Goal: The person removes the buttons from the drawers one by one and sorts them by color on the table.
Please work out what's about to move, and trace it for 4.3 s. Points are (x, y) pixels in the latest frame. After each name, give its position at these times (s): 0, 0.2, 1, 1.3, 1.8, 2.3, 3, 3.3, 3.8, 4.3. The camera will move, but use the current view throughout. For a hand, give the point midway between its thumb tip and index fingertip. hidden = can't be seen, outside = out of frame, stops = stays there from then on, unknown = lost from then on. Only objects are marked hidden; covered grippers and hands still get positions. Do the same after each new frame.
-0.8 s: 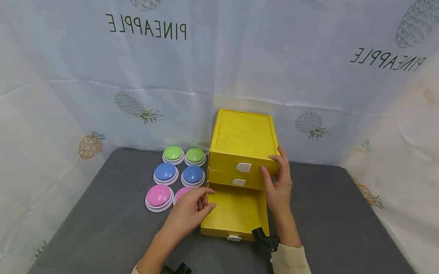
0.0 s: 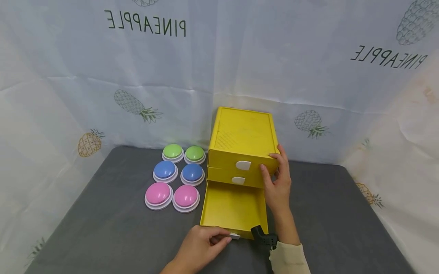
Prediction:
yellow plastic drawer with white handle: (235, 212) (234, 212) (234, 211) (234, 210) (234, 209) (234, 209) (234, 204) (235, 202) (235, 196) (235, 191)
left hand: (231, 242) (231, 241) (229, 239) (229, 239) (229, 237) (229, 236) (230, 225) (229, 221) (230, 204) (231, 194)

